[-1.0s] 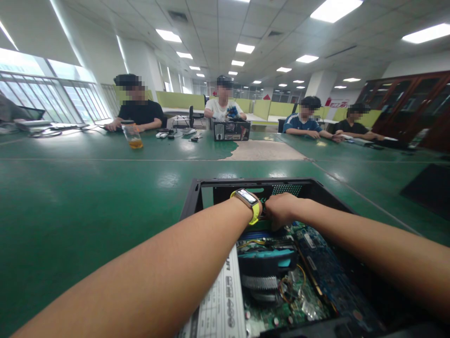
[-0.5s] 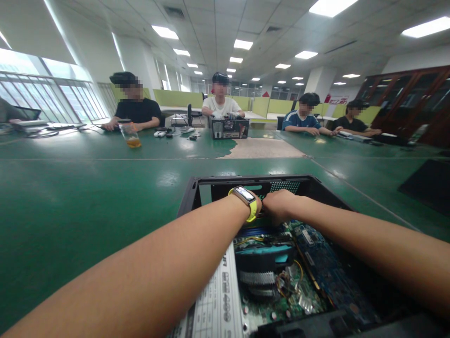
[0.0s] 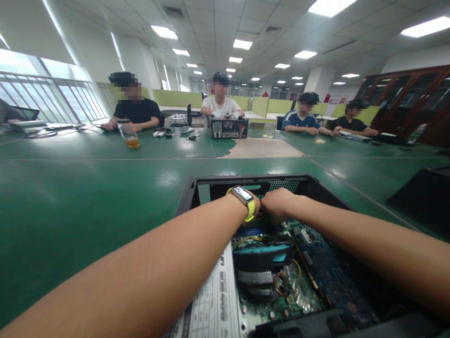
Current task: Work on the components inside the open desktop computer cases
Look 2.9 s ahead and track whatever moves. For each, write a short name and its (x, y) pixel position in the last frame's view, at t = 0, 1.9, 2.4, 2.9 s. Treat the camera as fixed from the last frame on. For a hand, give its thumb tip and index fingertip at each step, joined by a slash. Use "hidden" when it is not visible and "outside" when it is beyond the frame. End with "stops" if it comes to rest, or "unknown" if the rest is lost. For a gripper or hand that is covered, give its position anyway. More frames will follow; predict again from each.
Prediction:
right hand: (277, 224)/(269, 212) (260, 210)/(254, 204) unknown

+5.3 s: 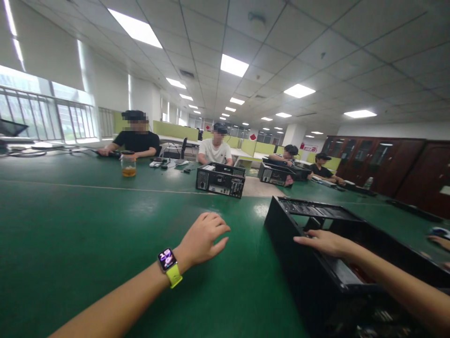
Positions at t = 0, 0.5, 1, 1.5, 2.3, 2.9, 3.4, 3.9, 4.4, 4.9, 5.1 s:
black computer case with red graphics card: (352, 268) (262, 270) (261, 286) stops
left hand: (228, 239)/(231, 233) (281, 205)/(273, 209) unknown
right hand: (296, 237)/(303, 235) (241, 261)/(235, 264) unknown

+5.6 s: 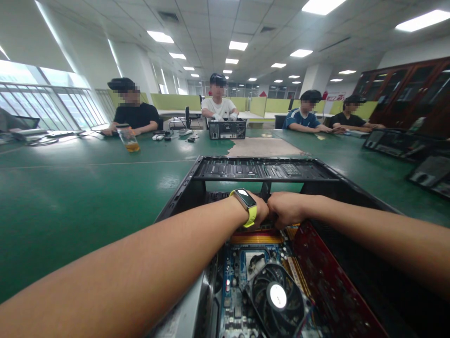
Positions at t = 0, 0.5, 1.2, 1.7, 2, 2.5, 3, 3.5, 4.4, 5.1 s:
left hand: (250, 230)/(254, 226) (246, 234)/(256, 229) (247, 236)/(255, 230) (248, 241)/(252, 231) (251, 238)/(253, 231) (249, 235)/(254, 231) (258, 231)/(259, 227) (251, 234)/(254, 229) (246, 236)/(252, 231) (252, 235)/(251, 233)

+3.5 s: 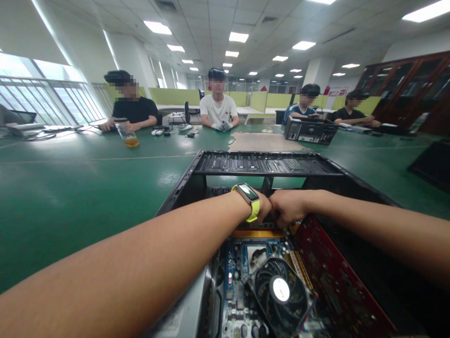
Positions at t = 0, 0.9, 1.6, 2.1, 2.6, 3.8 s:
right hand: (282, 228)/(280, 224) (279, 228)/(280, 227) (281, 228)/(279, 224) (282, 228)/(278, 220) (276, 226)/(276, 221) (279, 228)/(273, 218)

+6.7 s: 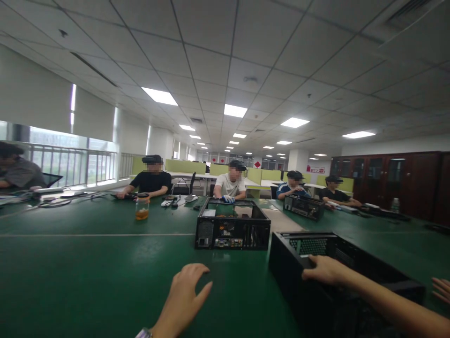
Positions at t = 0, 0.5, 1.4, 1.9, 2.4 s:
black computer case with dark blue fan: (337, 286) outside outside stops
left hand: (211, 283)/(212, 273) (268, 254)/(261, 257) outside unknown
right hand: (306, 276)/(308, 269) (250, 302)/(249, 300) outside outside outside

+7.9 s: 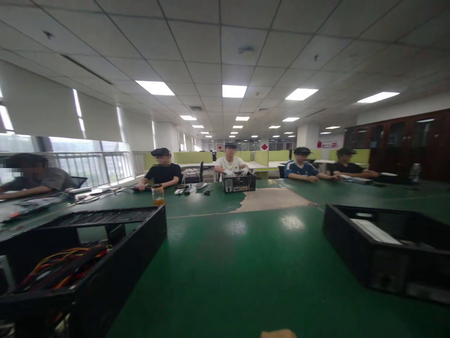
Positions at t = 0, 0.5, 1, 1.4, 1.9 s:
black computer case with teal fan: (394, 249) (374, 251) (358, 269) (288, 295) (288, 300)

